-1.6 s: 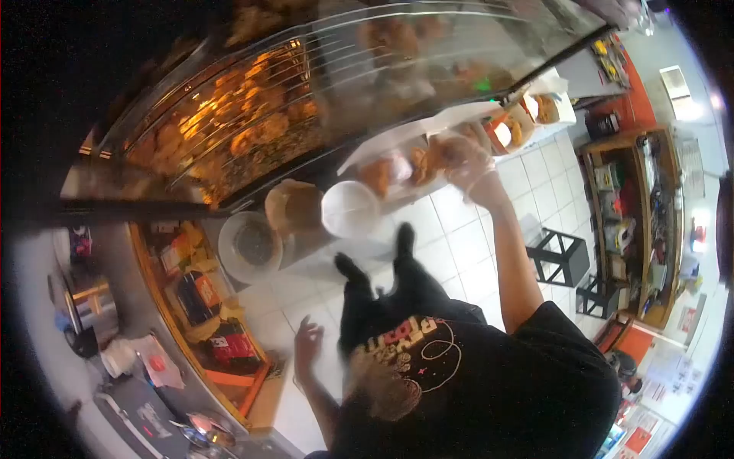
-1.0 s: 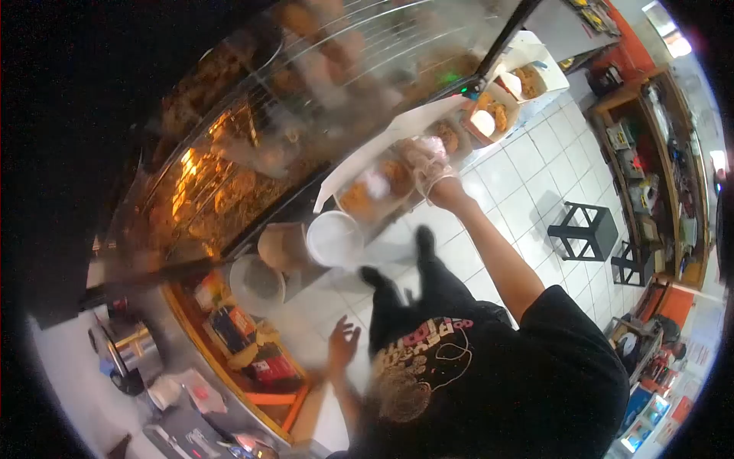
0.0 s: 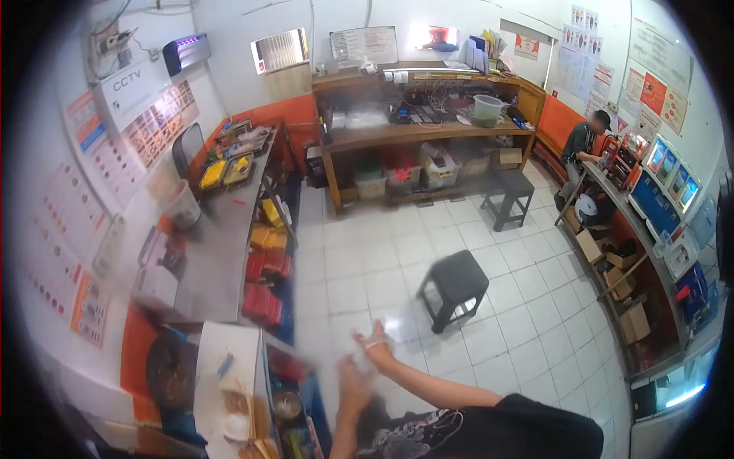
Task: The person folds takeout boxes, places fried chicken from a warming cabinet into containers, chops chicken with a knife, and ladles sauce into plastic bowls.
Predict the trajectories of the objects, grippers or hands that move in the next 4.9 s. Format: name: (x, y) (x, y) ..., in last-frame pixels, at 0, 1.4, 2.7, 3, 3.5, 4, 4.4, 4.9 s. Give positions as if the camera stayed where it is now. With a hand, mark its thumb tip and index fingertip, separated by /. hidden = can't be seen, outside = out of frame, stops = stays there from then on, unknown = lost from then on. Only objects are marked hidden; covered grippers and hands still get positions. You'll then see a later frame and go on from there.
clear plastic bag with red takeout box: (369, 69) (369, 69) (427, 60) (402, 48) hidden hidden hidden hidden
left hand: (371, 373)/(351, 356) (325, 229)/(315, 231) (360, 164)/(354, 168) (357, 112)/(356, 113) (353, 115)/(350, 112) (334, 194)/(334, 194) (306, 293)/(308, 296) (305, 452)/(309, 458)
right hand: (353, 333)/(379, 322) (379, 123)/(377, 125) (431, 57)/(431, 57) (388, 70)/(385, 70) (338, 114)/(331, 122) (323, 183)/(309, 211) (274, 350)/(284, 381) outside

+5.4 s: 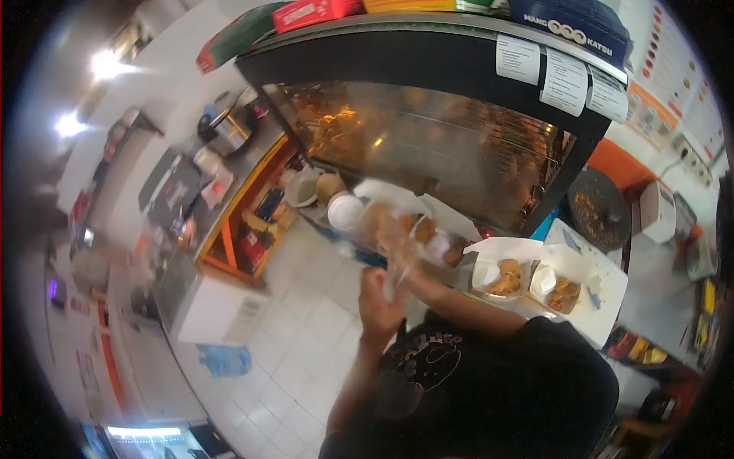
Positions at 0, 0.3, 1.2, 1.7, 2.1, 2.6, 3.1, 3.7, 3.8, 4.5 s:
sliding glass cabinet door: (424, 149) (424, 149) (424, 149) (424, 149) (399, 139) (371, 137) (358, 128) stops
left hand: (402, 284)/(389, 278) (389, 255)/(383, 254) (368, 299)/(366, 288) (361, 286)/(358, 273) (366, 143)/(363, 141) (346, 120)/(345, 128) (488, 311)/(510, 267) (564, 258)/(567, 230) (578, 263)/(583, 232) outside
right hand: (384, 239)/(384, 224) (384, 211)/(397, 191) (419, 258)/(438, 251) (404, 257)/(419, 247) (431, 275)/(447, 270) (464, 295)/(476, 290) (530, 277)/(542, 277) (568, 310)/(599, 284) (592, 279)/(592, 260) (586, 282)/(595, 264)

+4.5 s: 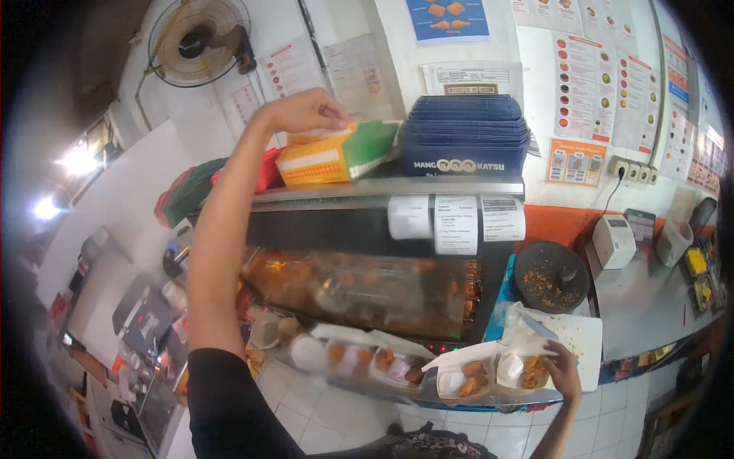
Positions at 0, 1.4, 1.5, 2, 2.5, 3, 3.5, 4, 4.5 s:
yellow, green and orange takeout box: (335, 133) (362, 91) (352, 78) hidden (630, 331) (590, 291) (518, 381) (572, 341) (566, 291)
yellow, green and orange takeout box: (335, 138) (364, 94) (352, 80) hidden (636, 337) (594, 297) (520, 384) (571, 344) (563, 278)
left hand: (344, 128)/(349, 122) (343, 91)/(361, 73) (324, 78)/(340, 60) (657, 374)/(672, 367) (626, 387)/(619, 384) (588, 375)/(601, 355) (509, 409)/(519, 371) (560, 405)/(568, 380) (557, 338)/(552, 320)
right hand: (543, 361)/(550, 341) (578, 416)/(585, 406) (578, 415)/(584, 405) (649, 429)/(674, 374) (624, 386)/(642, 363) (602, 350)/(613, 332) (547, 416)/(547, 370) (572, 391)/(600, 362) (575, 302)/(580, 289)

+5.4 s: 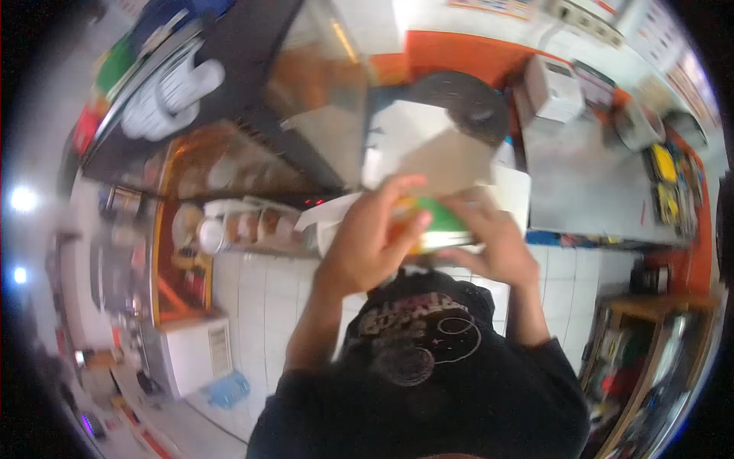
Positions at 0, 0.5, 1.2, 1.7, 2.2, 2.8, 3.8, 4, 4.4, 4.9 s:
yellow, green and orange takeout box: (434, 195) (441, 250) (392, 208) (420, 191) (523, 194) (527, 181) stops
yellow, green and orange takeout box: (401, 132) (401, 132) (401, 132) (401, 132) (401, 132) (410, 144) (443, 140) (449, 170) (456, 234) (445, 206)
left hand: (408, 216)/(407, 181) (433, 234)/(458, 224) (461, 208)/(467, 196) (475, 213)/(483, 199) (485, 220)/(494, 213) (422, 181)/(417, 172) (428, 153)/(433, 107) (431, 162)/(434, 125) (446, 220)/(464, 197) (423, 164)/(437, 153)
right hand: (446, 247)/(447, 198) (488, 191)/(476, 185) (464, 227)/(473, 195) (474, 224)/(484, 207) (545, 217)/(551, 203) (507, 217)/(511, 220) (453, 186)/(455, 142) (453, 219)/(454, 165) (510, 177)/(490, 169) (459, 225)/(472, 189)

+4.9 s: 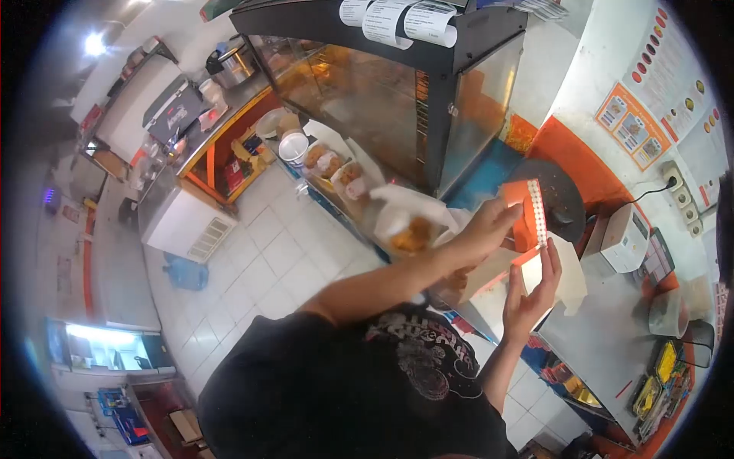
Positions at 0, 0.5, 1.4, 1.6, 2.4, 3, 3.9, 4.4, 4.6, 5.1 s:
yellow, green and orange takeout box: (514, 247) (548, 229) (592, 266) (570, 235) (509, 171) stops
left hand: (520, 207)/(531, 209) (576, 258)/(577, 265) (467, 210)/(469, 212) (477, 205)/(480, 205) (496, 218)/(511, 209) (506, 228)/(511, 216) (511, 256)/(526, 241) (504, 234)/(507, 222) (510, 230)/(511, 217) (505, 267)/(507, 262)
right hand: (515, 267)/(542, 245) (562, 266)/(584, 254) (570, 299)/(572, 293) (555, 263)/(553, 259) (503, 225)/(505, 214) (538, 204)/(524, 180) (504, 212)/(513, 197) (522, 204)/(521, 191) (534, 214)/(524, 197) (561, 222)/(538, 188)

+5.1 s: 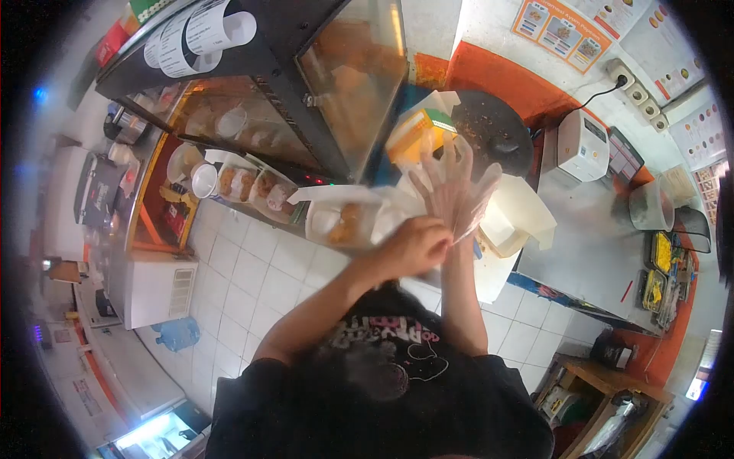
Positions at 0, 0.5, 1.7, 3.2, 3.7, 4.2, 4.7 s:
yellow, green and orange takeout box: (421, 130) (410, 132) (484, 156) (161, 172) (164, 157) (161, 151) (173, 140)
sliding glass cabinet door: (193, 115) (193, 115) (168, 120) (159, 123) stops
left hand: (447, 249)/(447, 242) (290, 149)/(276, 135) (180, 138)/(173, 131) (146, 187)/(150, 181) (145, 166)/(157, 163) (146, 159)/(160, 155) (161, 149)/(174, 143)
right hand: (501, 174)/(461, 140) (410, 127)/(419, 91) (478, 208)/(508, 200) (208, 86)/(216, 69) (217, 87)/(230, 77) (187, 116)/(183, 104) (154, 135)/(162, 121)

